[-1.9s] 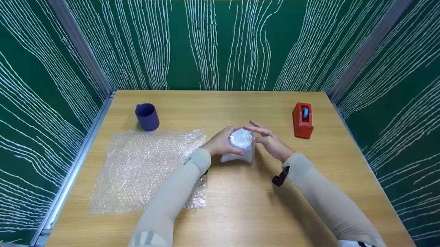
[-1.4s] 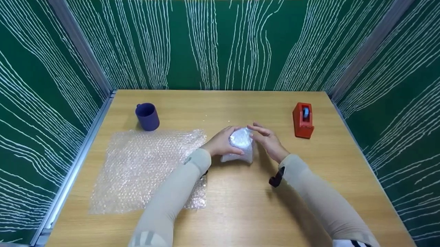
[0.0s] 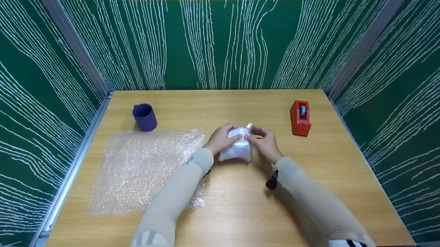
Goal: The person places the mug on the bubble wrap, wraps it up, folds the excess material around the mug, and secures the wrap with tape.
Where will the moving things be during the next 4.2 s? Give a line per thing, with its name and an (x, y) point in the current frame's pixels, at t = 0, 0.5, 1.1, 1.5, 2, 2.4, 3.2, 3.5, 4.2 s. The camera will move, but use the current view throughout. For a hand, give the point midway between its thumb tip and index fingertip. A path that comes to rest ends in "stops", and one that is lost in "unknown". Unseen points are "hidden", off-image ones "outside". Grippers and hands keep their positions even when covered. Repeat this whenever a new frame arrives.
bubble-wrapped white mug: (236, 145) (236, 145) (235, 145) (235, 145) (235, 145) (234, 144) (239, 139) (246, 134) (261, 122)
left hand: (249, 131) (249, 131) (247, 133) (247, 132) (240, 134) (236, 141) (241, 138) (236, 137) (216, 138)
right hand: (257, 130) (254, 131) (254, 132) (256, 130) (252, 132) (247, 135) (254, 131) (260, 126) (275, 115)

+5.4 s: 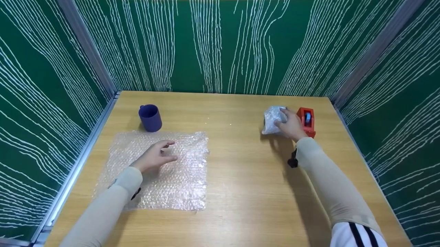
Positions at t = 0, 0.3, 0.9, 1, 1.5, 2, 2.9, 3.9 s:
clear bubble wrap sheet: (154, 171) (154, 171) (154, 171) (154, 171) (154, 171) (159, 171) (191, 170) (214, 165)
left hand: (184, 148) (175, 149) (157, 151) (153, 152) (150, 159) (156, 161) (185, 160) (198, 151)
right hand: (286, 114) (275, 114) (246, 128) (239, 133) (224, 148) (219, 156) (223, 162) (246, 162)

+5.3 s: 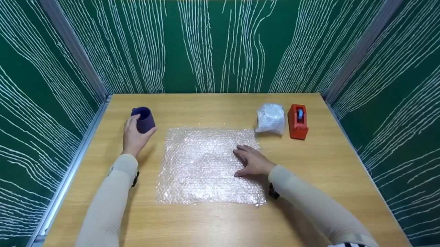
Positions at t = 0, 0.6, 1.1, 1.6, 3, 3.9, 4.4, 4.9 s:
dark purple mug: (144, 119) (143, 120) (143, 120) (143, 120) (142, 131) (147, 130) (162, 131) (183, 136)
left hand: (157, 119) (148, 113) (149, 112) (148, 114) (150, 124) (157, 123) (173, 125) (196, 130)

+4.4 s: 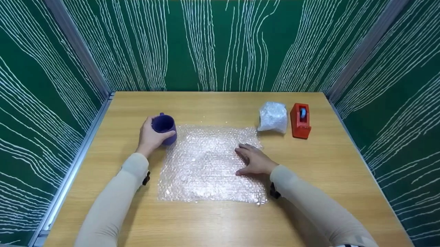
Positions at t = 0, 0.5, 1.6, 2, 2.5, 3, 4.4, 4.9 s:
dark purple mug: (164, 129) (185, 134) (214, 145) (218, 147) stops
left hand: (175, 123) (198, 128) (226, 139) (230, 142) (230, 143) (230, 143) (188, 134) (178, 133)

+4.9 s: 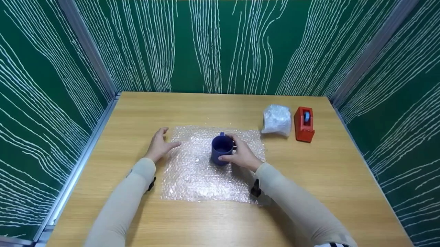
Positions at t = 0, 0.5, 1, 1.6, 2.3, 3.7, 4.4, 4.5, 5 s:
clear bubble wrap sheet: (214, 164) (214, 164) (214, 163) (213, 163) (217, 166) (221, 170) stops
left hand: (183, 133) (185, 132) (186, 129) (196, 124) (216, 129) (229, 151) (202, 168) (202, 170) (213, 155)
right hand: (231, 145) (231, 146) (231, 146) (231, 146) (231, 146) (243, 136) (246, 138) (246, 139) (248, 145)

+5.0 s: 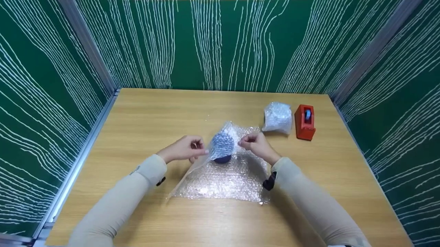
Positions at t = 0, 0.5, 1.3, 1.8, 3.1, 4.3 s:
left hand: (214, 152) (224, 134) (233, 137) (232, 137) (228, 134) (228, 134)
right hand: (249, 143) (248, 147) (248, 149) (256, 154) (270, 180) (264, 161)

